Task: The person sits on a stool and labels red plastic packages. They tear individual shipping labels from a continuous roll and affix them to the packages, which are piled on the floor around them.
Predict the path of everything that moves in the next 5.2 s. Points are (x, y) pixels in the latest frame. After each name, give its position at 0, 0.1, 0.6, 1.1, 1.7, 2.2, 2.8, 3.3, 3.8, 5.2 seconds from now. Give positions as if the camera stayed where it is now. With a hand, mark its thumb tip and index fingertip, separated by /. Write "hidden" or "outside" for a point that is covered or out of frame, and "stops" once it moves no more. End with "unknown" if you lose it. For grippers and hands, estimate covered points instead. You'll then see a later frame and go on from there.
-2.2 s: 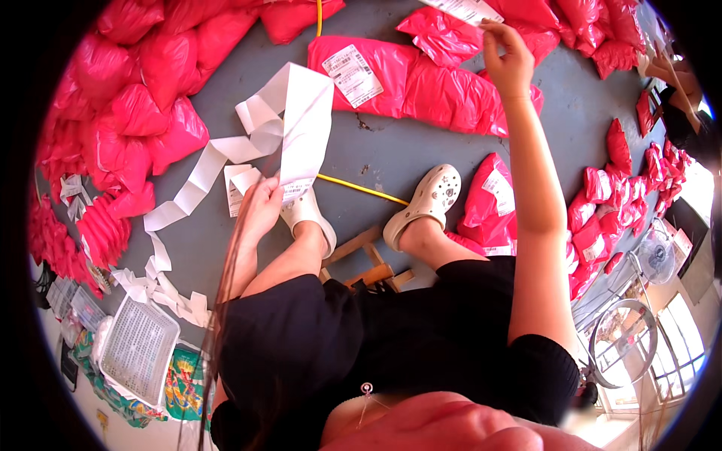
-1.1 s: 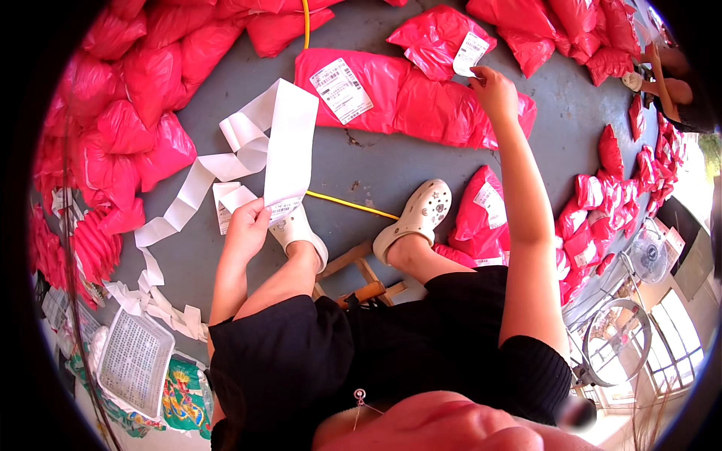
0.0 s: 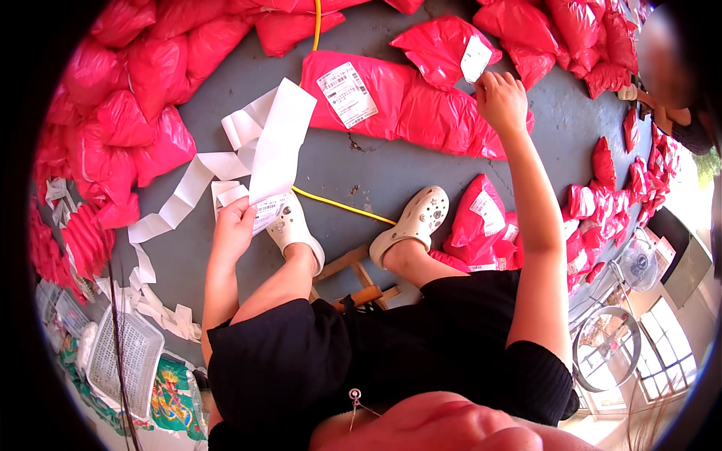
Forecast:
long white strip of shipping labels: (279, 144) (277, 144) (258, 156) (247, 165) (251, 163) (249, 163) (258, 157) (252, 153) (229, 161) (200, 180)
white shipping label: (475, 59) (476, 56) (531, 35) (457, 7) (451, 48) (451, 55) hidden hidden (439, 45) (439, 45)
left hand: (254, 206)/(261, 201) (252, 208)/(259, 201) (238, 205)/(245, 197) (231, 214)/(237, 204) (234, 213)/(240, 203) (231, 214)/(238, 205) (238, 205)/(246, 197) (232, 195)/(239, 182) (246, 191)/(244, 154) (275, 198)/(278, 194)
right hand: (482, 83)/(485, 85) (488, 82)/(490, 84) (569, 38)/(573, 38) (483, 37)/(486, 33) (479, 73)/(478, 68) (485, 62)/(488, 62) (413, 31)/(411, 12) (399, 45)/(402, 20) (281, 156)/(296, 145) (276, 190)/(275, 187)

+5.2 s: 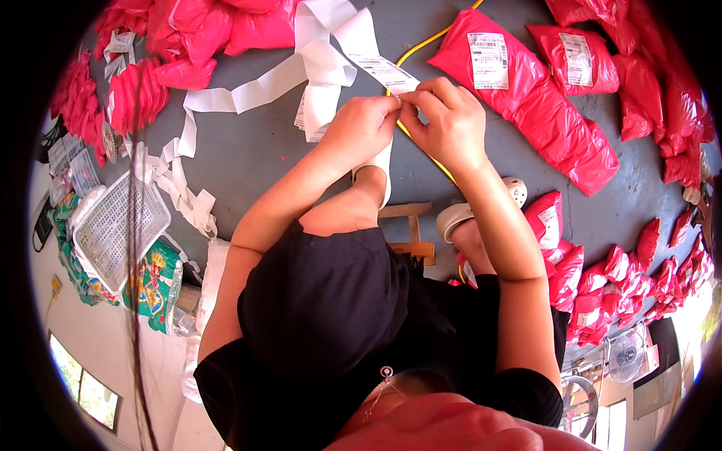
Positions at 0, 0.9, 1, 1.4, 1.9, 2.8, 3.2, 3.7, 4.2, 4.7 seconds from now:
long white strip of shipping labels: (327, 56) (370, 75) (372, 74) (372, 70) (374, 79) (362, 27) (380, 17) (385, 33) (365, 101) (354, 93)
white shipping label: (386, 74) (549, 120) (549, 120) hidden hidden (552, 119) stops
white shipping label: hidden hidden hidden hidden hidden (420, 67) (423, 65) (427, 81) (646, 154) (593, 175)
left hand: (396, 112)/(398, 110) (361, 113)/(373, 109) (361, 110)/(372, 106) (359, 113)/(371, 109) (369, 108)/(378, 102) (411, 118)/(411, 112) (417, 118)/(419, 118) (421, 116)/(426, 111) (369, 116)/(378, 108) (375, 113)/(380, 108)
right hand: (409, 102)/(411, 98) (546, 147)/(548, 142) (545, 147)/(547, 142) (528, 121)/(529, 102) (528, 120)/(533, 93) (455, 70)/(468, 53) (432, 115)/(434, 108) (446, 107)/(448, 102) (635, 183)/(635, 178) (583, 177)/(583, 172)

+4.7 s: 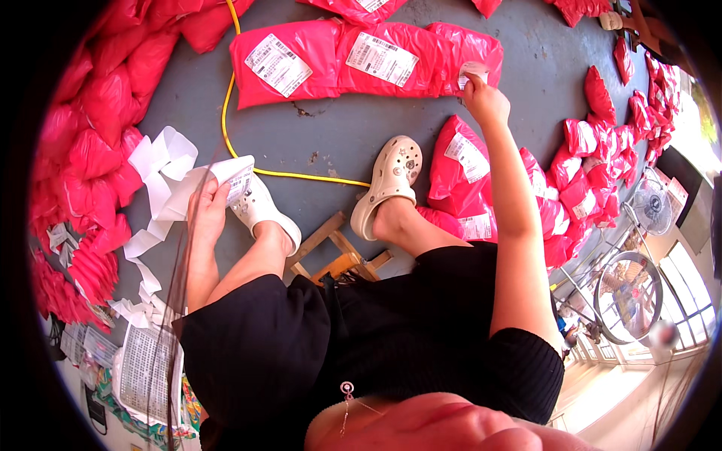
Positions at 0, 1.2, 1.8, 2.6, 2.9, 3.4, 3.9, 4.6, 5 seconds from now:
long white strip of shipping labels: (201, 184) (135, 179) (119, 204) (160, 180) (185, 183) (176, 187) (134, 207) (111, 229) (103, 227)
white shipping label: hidden hidden (135, 185) (127, 202) (79, 138) (94, 123) (104, 108) stops
white shipping label: hidden hidden hidden hidden hidden hidden hidden (115, 197) (117, 219)
left hand: (225, 186)/(229, 177) (149, 180)/(155, 157) (169, 207)/(175, 204) (190, 224)/(192, 217) (212, 224)/(218, 217) (198, 219)/(203, 210) (149, 220)/(149, 205) (147, 227)/(155, 221) (158, 229)/(160, 224)
right hand: (469, 84)/(469, 78) (184, 158)/(192, 131) (156, 189)/(136, 184) (119, 184)/(117, 182) (89, 126)/(85, 128) (104, 129)/(104, 119) (117, 146)/(104, 148) (116, 197)/(96, 195) (140, 240)/(131, 246)

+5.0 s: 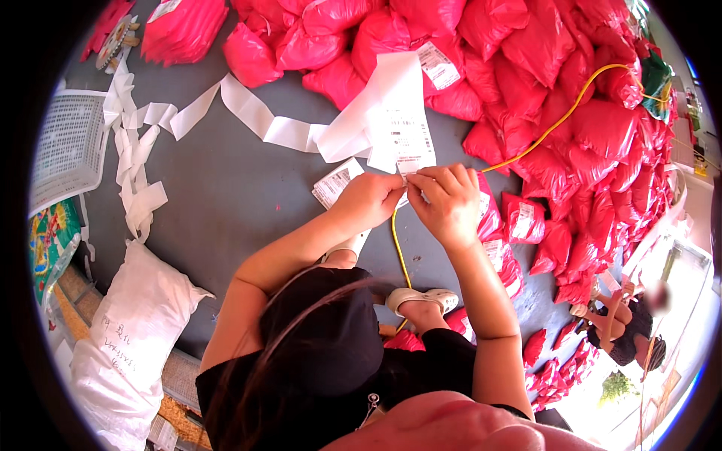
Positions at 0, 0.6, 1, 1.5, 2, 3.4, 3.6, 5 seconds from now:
long white strip of shipping labels: (384, 101) (383, 132) (377, 123) (378, 132) (358, 90) (352, 122) (361, 144) (367, 96)
white shipping label: (411, 138) (430, 30) outside hidden hidden hidden hidden hidden
white shipping label: hidden hidden hidden hidden hidden (447, 65) (561, 26) hidden
left hand: (402, 189)/(404, 188) (361, 206)/(368, 206) (356, 186)/(363, 185) (381, 164)/(389, 163) (365, 98)/(374, 93) (336, 146)/(343, 141) (350, 159)/(357, 158) (391, 161)/(395, 136)
right hand: (417, 184)/(419, 177) outside (447, 7)/(448, 3) outside (384, 124)/(403, 111) (473, 70)/(471, 67) (570, 47)/(570, 44) (410, 153)/(429, 139)

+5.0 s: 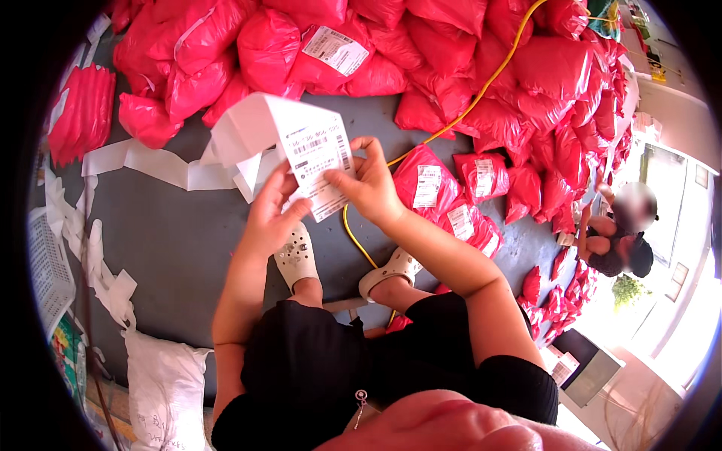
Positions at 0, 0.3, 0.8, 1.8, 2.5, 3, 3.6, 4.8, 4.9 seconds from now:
long white strip of shipping labels: (259, 130) (238, 132) (258, 110) (269, 163) (249, 132) (261, 87) (237, 90) (255, 170) (274, 149)
white shipping label: (319, 163) (339, 138) (338, 151) (559, 69) (545, 113) stops
white shipping label: hidden hidden hidden hidden hidden (358, 164) (328, 162) (303, 208) (307, 199)
left hand: (308, 196)/(306, 163) (339, 204)/(333, 196) (349, 195)/(354, 187) (312, 183)/(310, 187) (314, 172)/(320, 162) (342, 225)/(344, 212) (332, 210)/(335, 205) (294, 219)/(298, 206) (298, 217)/(301, 204)
right hand: (327, 174)/(345, 148) (346, 146)/(370, 109) (366, 196)/(363, 187) (561, 103)/(564, 104) (450, 116)/(460, 93) (374, 169)/(394, 154) (363, 217)/(367, 199) (378, 199)/(370, 205) (372, 204)/(369, 208)

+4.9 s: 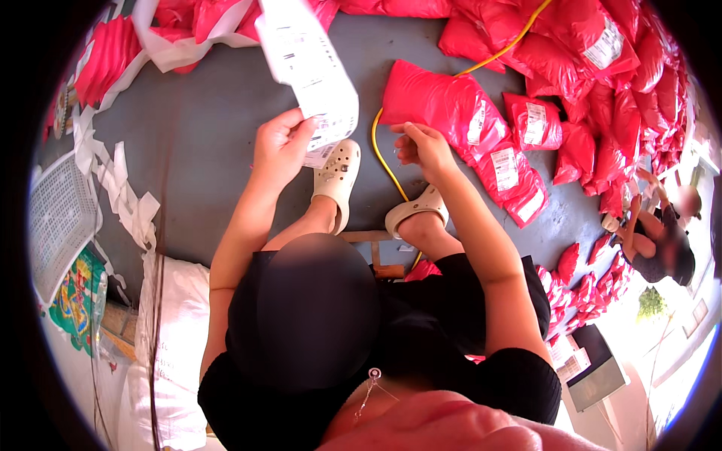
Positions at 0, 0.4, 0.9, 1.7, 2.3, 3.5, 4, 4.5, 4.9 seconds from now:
long white strip of shipping labels: (293, 51) (296, 41) (252, 47) (300, 138) (303, 143) (312, 130) (314, 126) (313, 112) (312, 96)
white shipping label: (604, 46) (604, 46) (604, 46) (604, 46) (604, 46) (604, 46) (604, 46) (607, 59) (607, 284)
white shipping label: (327, 101) (332, 83) (294, 98) (415, 93) (408, 93) (416, 104) (479, 124) stops
red plastic package: (429, 101) (429, 101) (429, 101) (429, 101) (429, 101) (438, 111) (484, 123) stops
red plastic package: (592, 41) (592, 41) (592, 41) (592, 41) (592, 41) (592, 41) (592, 41) (611, 65) (599, 283)
left hand: (315, 120)/(321, 108) (349, 127)/(356, 121) (330, 134)/(334, 131) (299, 149)/(300, 152) (298, 150)/(297, 155) (309, 150)/(311, 149) (309, 139)/(310, 139) (326, 142)/(330, 138) (329, 129)/(335, 122)
right hand: (406, 123)/(404, 128) (361, 124)/(362, 112) (339, 114)/(337, 109) (437, 111)/(435, 106) (416, 112)/(423, 108) (446, 97)/(461, 100) (508, 80)/(517, 80) (609, 57)/(607, 60) (630, 246)/(635, 234)

